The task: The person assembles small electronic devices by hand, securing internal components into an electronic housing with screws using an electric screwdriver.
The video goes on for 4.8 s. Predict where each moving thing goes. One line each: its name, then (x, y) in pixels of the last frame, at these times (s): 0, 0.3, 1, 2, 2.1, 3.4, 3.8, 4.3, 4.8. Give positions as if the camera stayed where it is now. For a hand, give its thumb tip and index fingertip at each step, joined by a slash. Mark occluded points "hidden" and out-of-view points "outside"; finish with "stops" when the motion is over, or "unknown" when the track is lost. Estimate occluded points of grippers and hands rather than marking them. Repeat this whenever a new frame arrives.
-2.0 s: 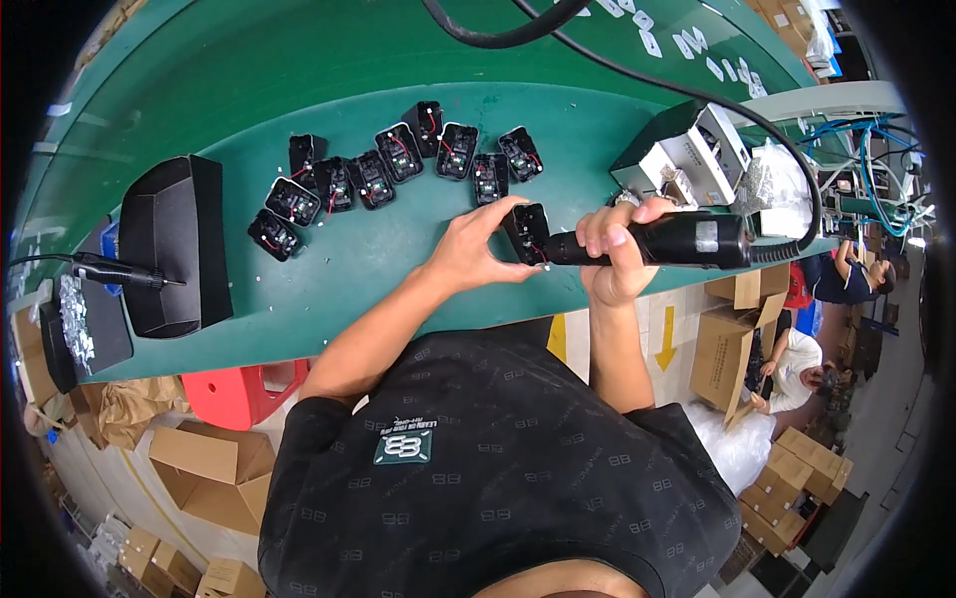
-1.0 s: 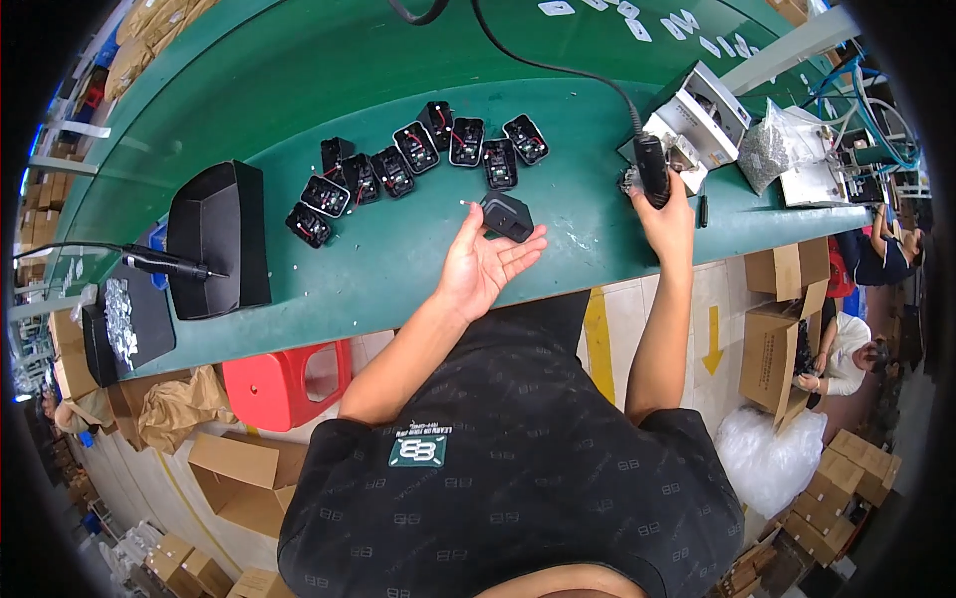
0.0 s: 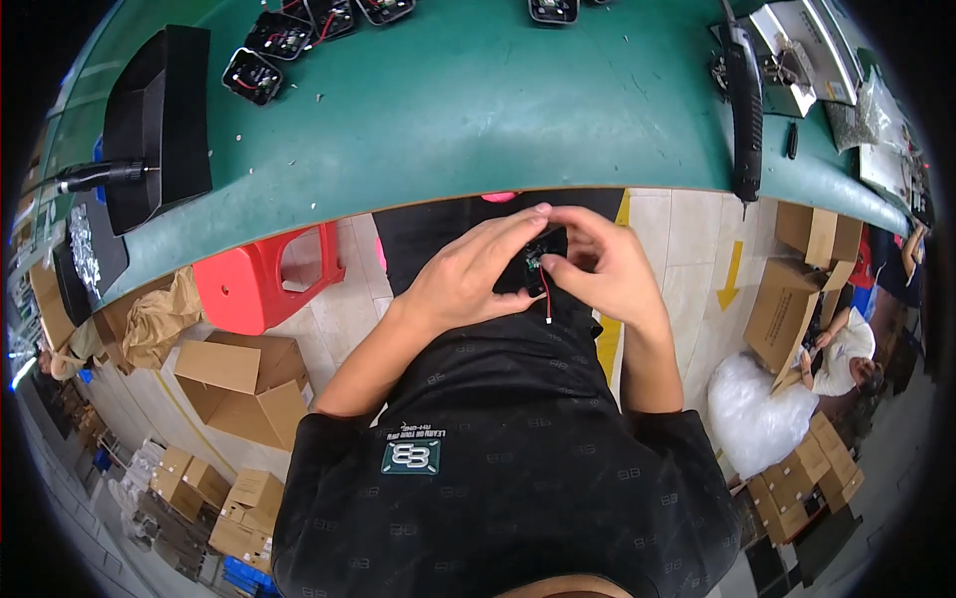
black electronic housing with wires: (541, 262) (546, 298) (565, 305) outside stops
bunch of black electronic housings: (284, 36) (284, 36) (284, 36) (322, 10) (315, 18) (93, 293) (129, 252) (119, 244) (123, 225)
small bunch of black electronic housings: (553, 9) (553, 9) (553, 9) hidden hidden hidden hidden hidden (574, 2)
left hand: (527, 289)/(543, 217) (522, 329)/(560, 270) (547, 331)/(587, 276) (339, 73)/(302, 16) (338, 70)/(301, 14) (117, 283)/(100, 306) (150, 250)/(119, 266) (152, 233)/(117, 245) (129, 231)/(116, 228)
right hand: (552, 257)/(547, 210) (546, 299)/(541, 267) (557, 294)/(554, 263) (440, 39)/outside (436, 52)/outside (109, 275)/(88, 267) (150, 232)/(123, 223) (128, 233)/(101, 233) outside

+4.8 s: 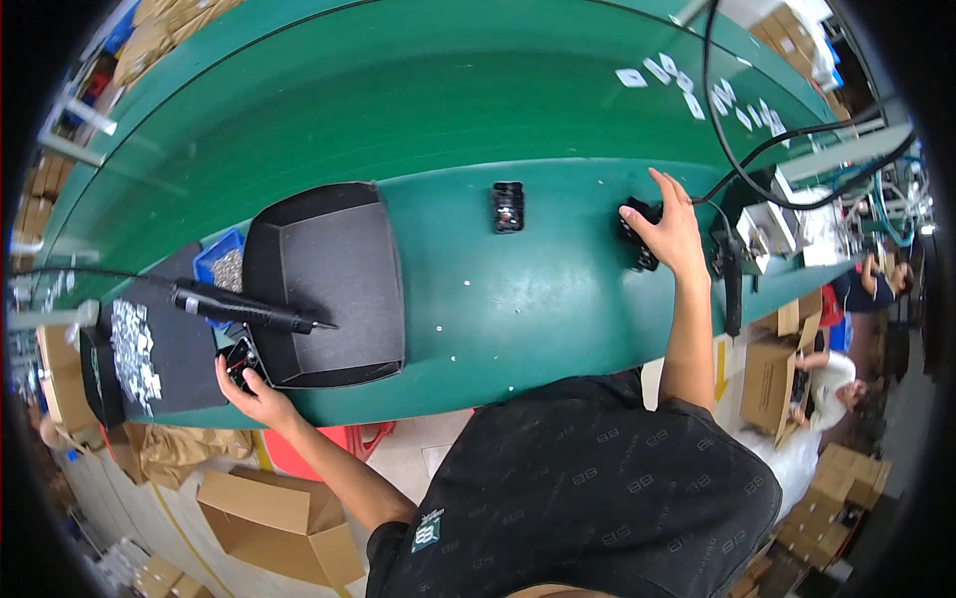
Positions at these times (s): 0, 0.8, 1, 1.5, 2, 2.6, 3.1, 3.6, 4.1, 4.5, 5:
black electronic housing with wires: (663, 226) (663, 226) (663, 226) (663, 226) (663, 226) (663, 226) (579, 304) (576, 315) (571, 290) (574, 281) (519, 297)
black electronic housing with wires: (508, 206) (508, 206) (508, 206) (548, 240) (524, 288) (530, 264) (326, 351) (205, 342) (209, 336) (217, 362) (217, 362)
small bunch of black electronic housings: (641, 233) (581, 233) (587, 245) (607, 246) (538, 283) (535, 271) (336, 344) (211, 340) (215, 336) (228, 352) (228, 352)
left hand: (244, 370)/(220, 360) (419, 311)/(402, 275) (531, 240)/(516, 176) (547, 254)/(551, 208) (525, 281)/(503, 241) (551, 284)/(524, 230) (360, 359)/(315, 350) (231, 334)/(206, 320) (225, 324)/(196, 320) (213, 411)/(205, 406) (249, 367)/(225, 378)
right hand: (628, 213)/(657, 175) (571, 250)/(588, 214) (576, 267)/(593, 228) (595, 261)/(611, 224) (527, 286)/(526, 234) (555, 264)/(526, 211) (575, 334)/(552, 281) (587, 356)/(560, 301) (580, 310)/(560, 280) (580, 300)/(568, 267) (530, 322)/(509, 291)

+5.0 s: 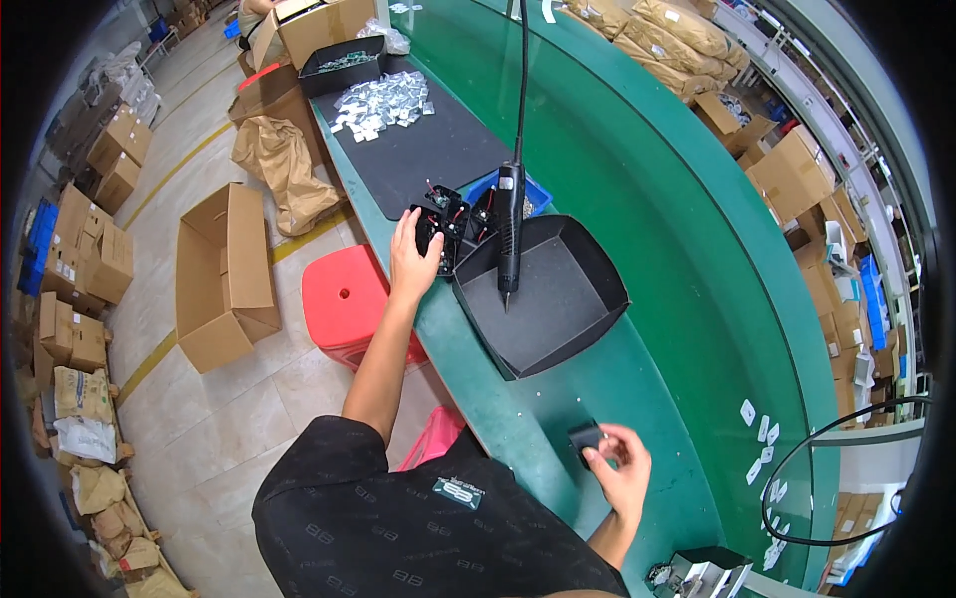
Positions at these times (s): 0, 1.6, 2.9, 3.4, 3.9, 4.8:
black corded electric screwdriver: hidden hidden hidden hidden (753, 516) (706, 539)
left hand: (436, 234)/(415, 211) (390, 206)/(388, 197) (367, 199)/(362, 194) (433, 359)/(436, 357) (547, 455)/(549, 448) (404, 446)/(405, 439)
right hand: (585, 454)/(601, 429) (588, 594)/(593, 595) unknown

